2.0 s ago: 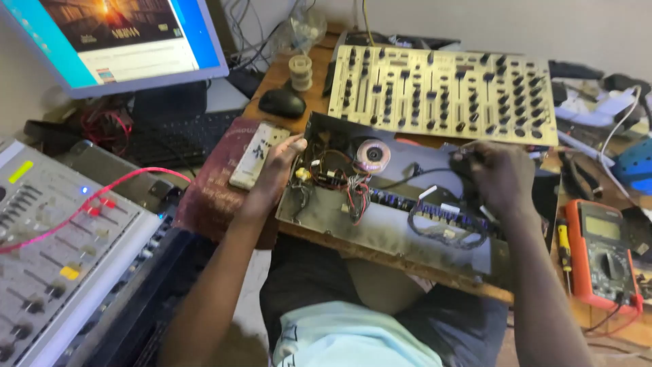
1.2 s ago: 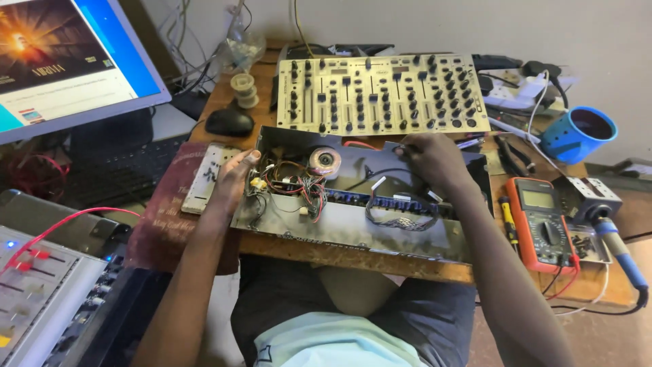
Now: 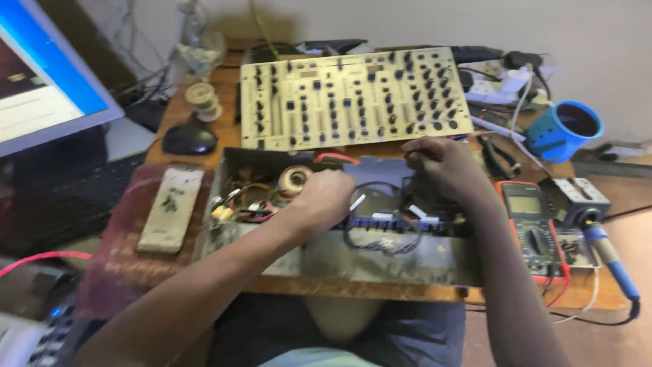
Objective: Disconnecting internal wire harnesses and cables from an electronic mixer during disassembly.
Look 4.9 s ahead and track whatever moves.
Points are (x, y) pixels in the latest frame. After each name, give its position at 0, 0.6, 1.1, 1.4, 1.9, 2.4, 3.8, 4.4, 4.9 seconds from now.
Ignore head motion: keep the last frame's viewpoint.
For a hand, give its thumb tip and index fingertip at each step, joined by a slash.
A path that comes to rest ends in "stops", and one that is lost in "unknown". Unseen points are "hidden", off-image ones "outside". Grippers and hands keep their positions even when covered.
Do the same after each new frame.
thin black cable: (392, 186) (368, 156) (386, 129) (387, 134) (394, 130) (421, 166) (428, 184) (421, 190) (416, 181)
left hand: (342, 202)/(339, 202) (353, 156)/(359, 155) (327, 129)/(338, 127) (354, 141)/(359, 129) (385, 156)/(390, 146) (425, 204)/(423, 200) (430, 214)/(411, 216) (424, 213)/(416, 210) (415, 202)/(413, 192)
right hand: (413, 160)/(404, 155) (381, 165)/(374, 159) (420, 140)/(412, 141) (399, 143)/(400, 110) (402, 145)/(396, 152) (440, 162)/(429, 161) (424, 175)/(419, 168) (418, 180)/(413, 171) (427, 176)/(417, 174)

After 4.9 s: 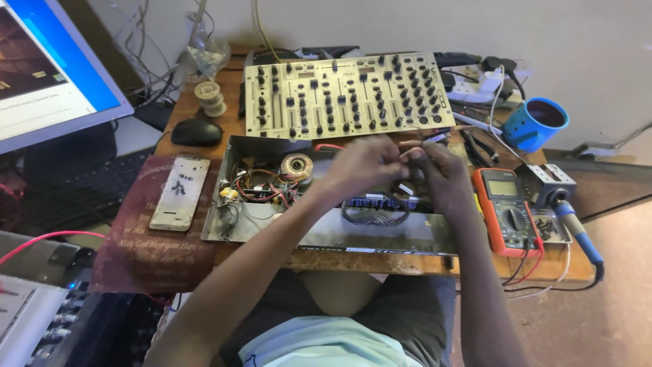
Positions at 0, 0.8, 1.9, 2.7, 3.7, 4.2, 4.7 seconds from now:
thin black cable: (403, 156) (385, 172) (378, 167) (420, 159) (399, 132) (387, 161) (395, 166)
wire harness with white connectors: (373, 216) (373, 216) (373, 216) (373, 216) (345, 188) (338, 163) (371, 209)
left hand: (403, 173)/(401, 167) (386, 166)/(376, 158) (364, 165)/(361, 157) (335, 207)/(334, 195) (328, 164)/(325, 147) (306, 130)/(302, 125) (351, 179)/(352, 157)
right hand: (413, 151)/(404, 151) (388, 178)/(386, 181) (386, 179)/(383, 184) (428, 140)/(427, 147) (430, 108)/(418, 107) (399, 183)/(387, 179) (411, 179)/(403, 170)

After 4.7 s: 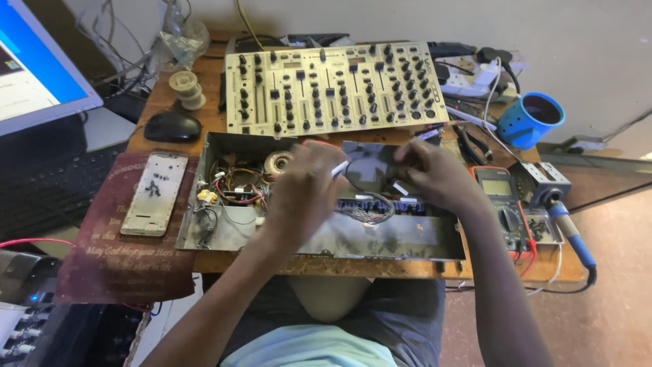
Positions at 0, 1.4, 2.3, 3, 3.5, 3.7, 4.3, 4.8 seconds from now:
thin black cable: (387, 166) (389, 163) (402, 182) stops
wire harness with white connectors: (362, 212) (361, 199) (365, 210) stops
pink and black brush: hidden hidden hidden hidden (482, 209) (458, 214) (387, 239) (369, 215)
left hand: (340, 181)/(342, 158) (360, 183)/(370, 183) (423, 278)/(439, 233) (460, 271)/(469, 242) (473, 257)/(474, 235) (440, 261)/(440, 244) (324, 250)/(326, 243) (311, 270)/(316, 204)
right hand: (404, 181)/(396, 171) (393, 173)/(393, 156) (472, 226)/(480, 192) (439, 261)/(449, 228) (485, 238)/(479, 212) (482, 235)/(458, 213) (410, 237)/(397, 236) (397, 226)/(380, 222)

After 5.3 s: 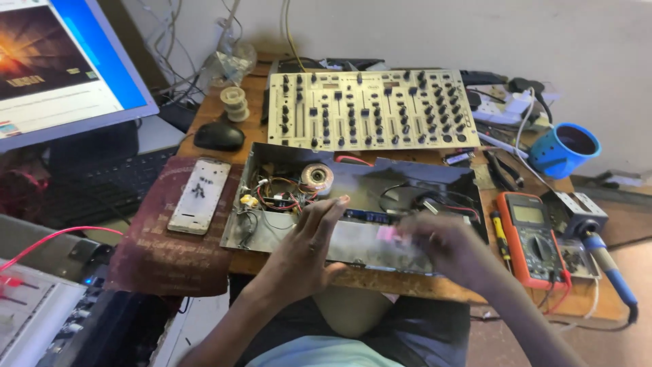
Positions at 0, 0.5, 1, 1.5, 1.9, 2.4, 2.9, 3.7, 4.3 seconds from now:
pink and black brush: (388, 233) (336, 252) (272, 227) (315, 235) (271, 238) (255, 244) (237, 240) (240, 245) (242, 248)
left hand: (348, 271)/(346, 203) (327, 259)/(327, 250) (318, 270)/(304, 282) (287, 286)/(290, 293) (220, 225)/(219, 192) (217, 218)/(229, 183) (218, 219)/(227, 179) (209, 215)/(227, 186) (206, 214)/(226, 183)
right hand: (426, 241)/(399, 236) (357, 252)/(343, 254) (293, 224)/(276, 223) (328, 235)/(318, 238) (281, 243)/(282, 242) (265, 254)/(259, 247) (229, 252)/(231, 233) (246, 261)/(248, 271) (243, 264)/(228, 263)

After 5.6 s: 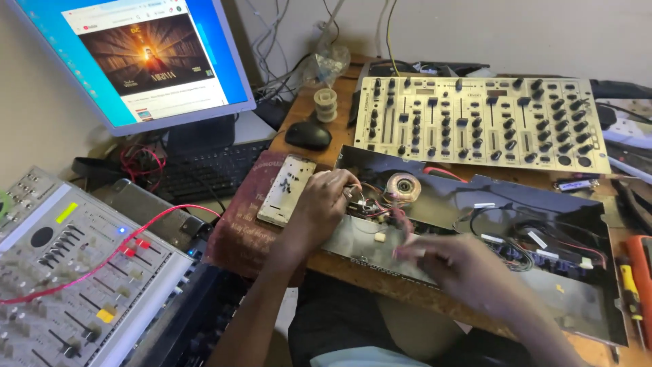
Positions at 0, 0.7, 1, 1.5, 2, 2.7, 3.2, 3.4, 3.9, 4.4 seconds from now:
pink and black brush: (403, 253) (375, 256) (404, 185) (370, 187) (350, 199) (339, 201) (355, 210) (362, 214) (341, 232) (334, 247)
small looped black wire bundle: (344, 194) (343, 176) (354, 236) hidden hidden hidden hidden (331, 228) stops
left hand: (345, 193)/(358, 192) (355, 163)/(357, 172) (348, 230)/(354, 234) (360, 247)/(364, 232) (357, 244)/(359, 235) (321, 230)/(321, 200) (319, 228)/(320, 199) (319, 230)/(320, 199) (310, 230)/(316, 199) (309, 228)/(316, 200)
right hand: (420, 264)/(393, 259) (387, 262)/(376, 260) (418, 196)/(404, 189) (379, 188)/(366, 187) (355, 203)/(349, 196) (347, 224)/(350, 224) (357, 221)/(352, 225) (367, 220)/(361, 224) (346, 246)/(344, 240) (345, 263)/(341, 265)

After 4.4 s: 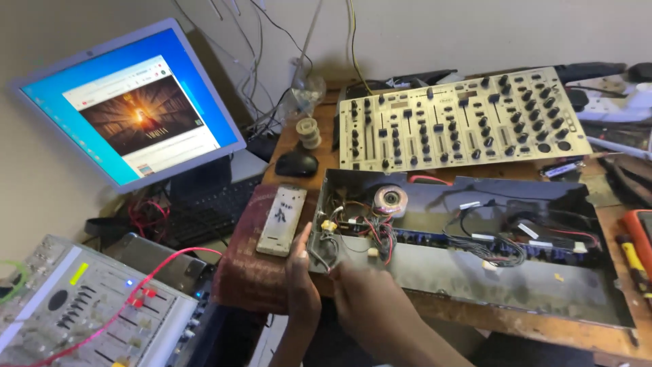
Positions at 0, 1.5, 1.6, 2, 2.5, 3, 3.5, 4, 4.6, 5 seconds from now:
pink and black brush: (328, 268) hidden hidden (345, 267) (415, 280) (477, 290) (506, 293) (522, 287) (591, 276) (597, 282)
left hand: (302, 253)/(308, 224) (295, 247)/(309, 219) (292, 247)/(307, 219) (295, 250)/(309, 221) (309, 252)/(311, 218) (309, 245)/(311, 219) (312, 246)/(313, 219) (483, 271)/(488, 238) (547, 293)/(556, 288) (549, 282)/(566, 279)
right hand: (340, 282)/(337, 284) (341, 295)/(341, 289) (357, 280)/(345, 280) (349, 273)/(343, 273) (425, 281)/(412, 281) (504, 287)/(479, 287) (523, 295)/(496, 293) (565, 303)/(508, 285) (589, 260)/(592, 237) (635, 248)/(626, 243)

